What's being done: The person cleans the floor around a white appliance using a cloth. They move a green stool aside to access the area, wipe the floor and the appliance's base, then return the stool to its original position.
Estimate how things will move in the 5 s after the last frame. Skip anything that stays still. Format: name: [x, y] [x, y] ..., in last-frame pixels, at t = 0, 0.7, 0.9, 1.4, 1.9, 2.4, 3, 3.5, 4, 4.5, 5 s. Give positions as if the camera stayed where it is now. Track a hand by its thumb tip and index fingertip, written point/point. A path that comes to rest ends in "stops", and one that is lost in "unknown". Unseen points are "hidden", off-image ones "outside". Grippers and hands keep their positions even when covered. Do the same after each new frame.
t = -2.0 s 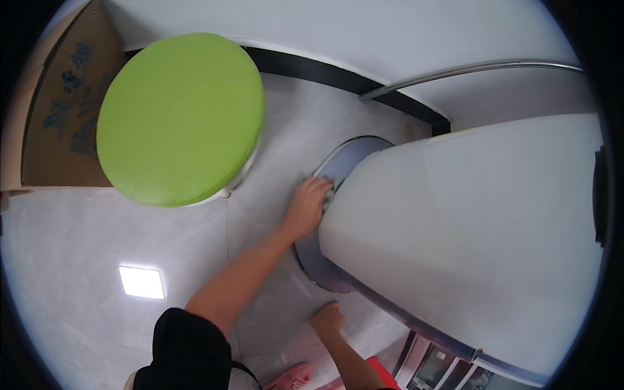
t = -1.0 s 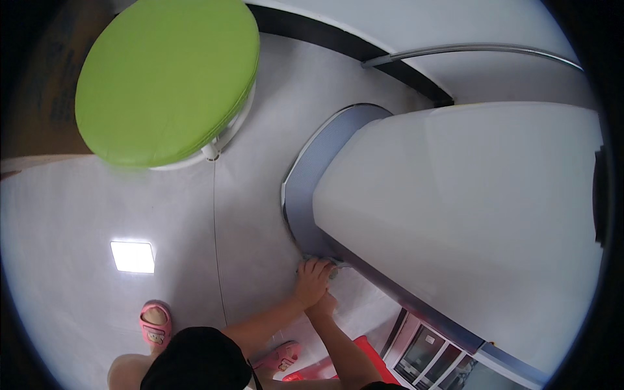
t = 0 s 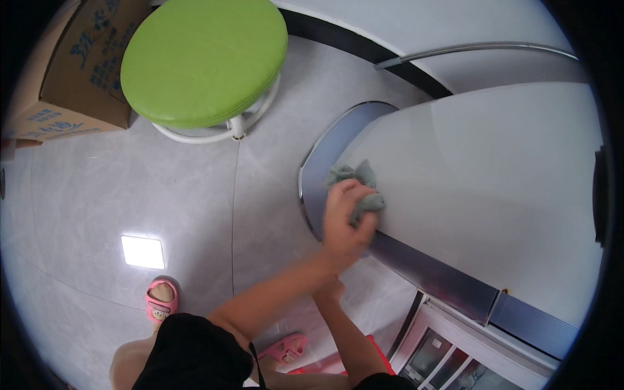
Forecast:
grey-green cloth: [361, 189] [318, 182] [344, 202] [337, 194] [330, 206] [330, 204] [334, 200] [334, 210] [324, 207] [323, 204] [329, 205]
left hand: [366, 209]/[367, 191] [323, 187]/[317, 178] [353, 208]/[348, 200] [341, 197]/[338, 189] [337, 200]/[331, 191] [336, 200]/[333, 191] [340, 198]/[338, 189] [339, 202]/[335, 196] [333, 191]/[328, 186] [334, 191]/[330, 185] [340, 202]/[336, 196]

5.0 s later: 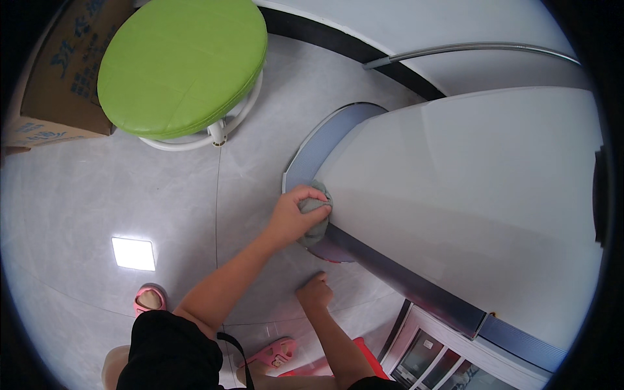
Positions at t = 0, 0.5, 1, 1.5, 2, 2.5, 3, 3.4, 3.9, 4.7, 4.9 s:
grey-green cloth: [315, 212] [315, 210] [316, 213] [318, 212] [316, 212] [338, 208] [329, 209] [342, 213] [273, 179] [310, 255] [331, 286]
left hand: [327, 210]/[323, 203] [323, 205]/[320, 197] [322, 208]/[317, 202] [324, 205]/[319, 201] [323, 208]/[318, 204] [346, 202]/[341, 195] [336, 200]/[331, 195] [348, 209]/[345, 197] [263, 155]/[267, 148] [325, 267]/[333, 263] [330, 281]/[334, 274]
right hand: [306, 287]/[324, 280] [305, 288]/[325, 279] [307, 288]/[325, 279] [304, 288]/[324, 280] [304, 287]/[325, 279] [305, 287]/[324, 280] [305, 289]/[325, 280] [305, 288]/[325, 280] [307, 289]/[326, 280] [306, 277]/[316, 263] [317, 283]/[320, 271]

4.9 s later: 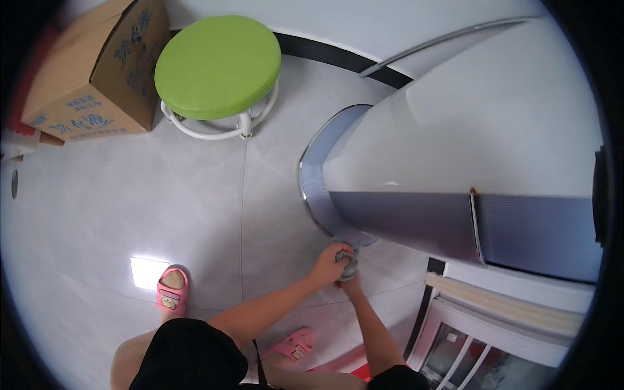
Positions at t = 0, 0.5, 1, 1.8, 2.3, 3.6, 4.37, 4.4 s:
grey-green cloth: [347, 264] [341, 278] [300, 188] [363, 239] [326, 223] [364, 223] [371, 222] [384, 210]
left hand: [346, 259]/[349, 252] [331, 269]/[339, 257] [291, 265]/[301, 242] [219, 256]/[231, 241] [276, 292]/[291, 286] [295, 259]/[278, 223] [300, 278]/[288, 232] [299, 280]/[288, 233]
right hand: [335, 273]/[337, 261] [350, 274]/[335, 264] [310, 187]/[305, 189] [363, 244]/[370, 244] [323, 232]/[329, 224] [353, 233]/[366, 228] [366, 230]/[380, 221] [373, 224]/[385, 216]

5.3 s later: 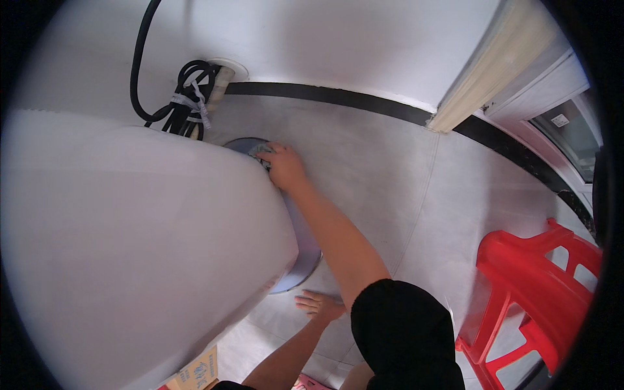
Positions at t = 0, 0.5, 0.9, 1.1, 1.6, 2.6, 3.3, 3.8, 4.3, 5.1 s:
grey-green cloth: [261, 154] [303, 227] [241, 173] [278, 169] [250, 177] [306, 210] [286, 194] [289, 192] [336, 283] [352, 317]
left hand: [327, 296]/[301, 293] [355, 300]/[303, 294] [327, 296]/[292, 297] [345, 297]/[297, 296] [346, 297]/[300, 296] [348, 302]/[296, 296] [344, 297]/[297, 295] [354, 299]/[302, 293] [344, 290]/[307, 277] [346, 320]/[348, 307]
right hand: [273, 163]/[258, 151] [310, 237]/[307, 218] [240, 177]/[238, 164] [271, 175]/[271, 165] [246, 177]/[247, 166] [301, 215]/[304, 205] [292, 208]/[289, 189] [295, 208]/[289, 190] [346, 271]/[335, 267] [350, 323]/[350, 304]

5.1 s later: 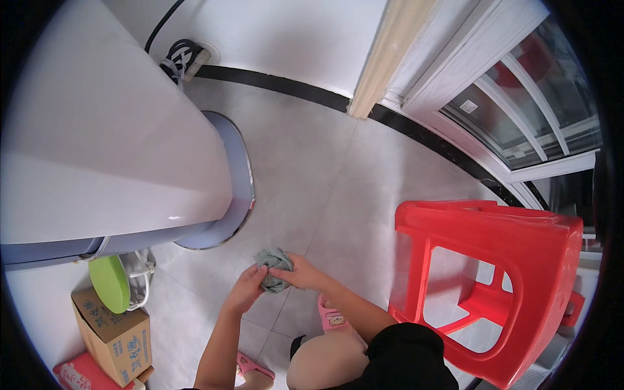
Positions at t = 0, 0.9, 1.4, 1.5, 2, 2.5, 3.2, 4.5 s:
grey-green cloth: [274, 268] [334, 197] [284, 192] [302, 164] [279, 172] [277, 209] [281, 259] [296, 253]
left hand: [268, 270]/[270, 261] [272, 303]/[271, 295] [273, 312]/[273, 303] [265, 316]/[264, 307] [269, 315]/[266, 307] [265, 327]/[261, 316] [272, 316]/[270, 304] [137, 324]/[131, 318]
right hand: [272, 269]/[272, 256] [330, 214]/[337, 200] [294, 204]/[291, 184] [307, 176]/[307, 155] [283, 191]/[280, 172] [290, 220]/[281, 213] [278, 256]/[276, 252] [295, 254]/[294, 240]

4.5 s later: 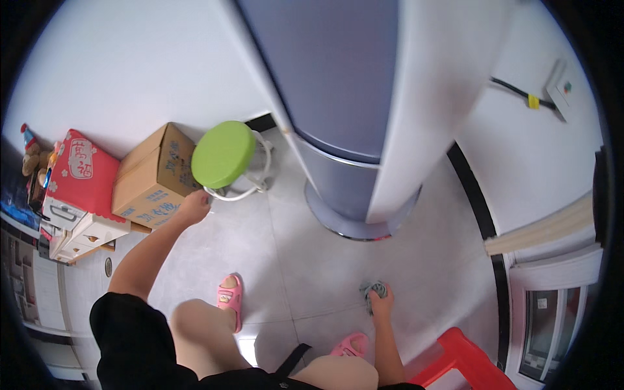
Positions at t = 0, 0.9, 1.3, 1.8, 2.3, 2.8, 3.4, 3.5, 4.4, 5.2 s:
grey-green cloth: [372, 292] [318, 284] [290, 271] [248, 213] [264, 194] [264, 197] [283, 175] [280, 176] [225, 148] hidden
green round stool: [224, 155] [205, 170] [151, 229] [149, 276] [134, 202] [134, 202] [134, 202] [134, 202] hidden hidden
long metal pole: hidden [332, 22] [332, 22] [332, 22] [332, 22] [332, 22] [332, 22] [332, 22] [332, 22] outside
left hand: [209, 206]/[208, 197] [213, 198]/[228, 197] [153, 266]/[165, 259] [143, 307]/[152, 302] [177, 248]/[179, 236] [243, 233]/[238, 205] [196, 193]/[205, 199] [175, 202]/[183, 207] [226, 149]/[230, 144] [227, 143]/[232, 143]
right hand: [372, 292]/[380, 284] [315, 284]/[322, 274] [285, 269]/[293, 261] [244, 231]/[245, 218] [264, 208]/[260, 200] [264, 207]/[261, 202] [275, 185]/[275, 179] [273, 186]/[273, 181] [327, 64]/[332, 61] [366, 14]/[374, 16]

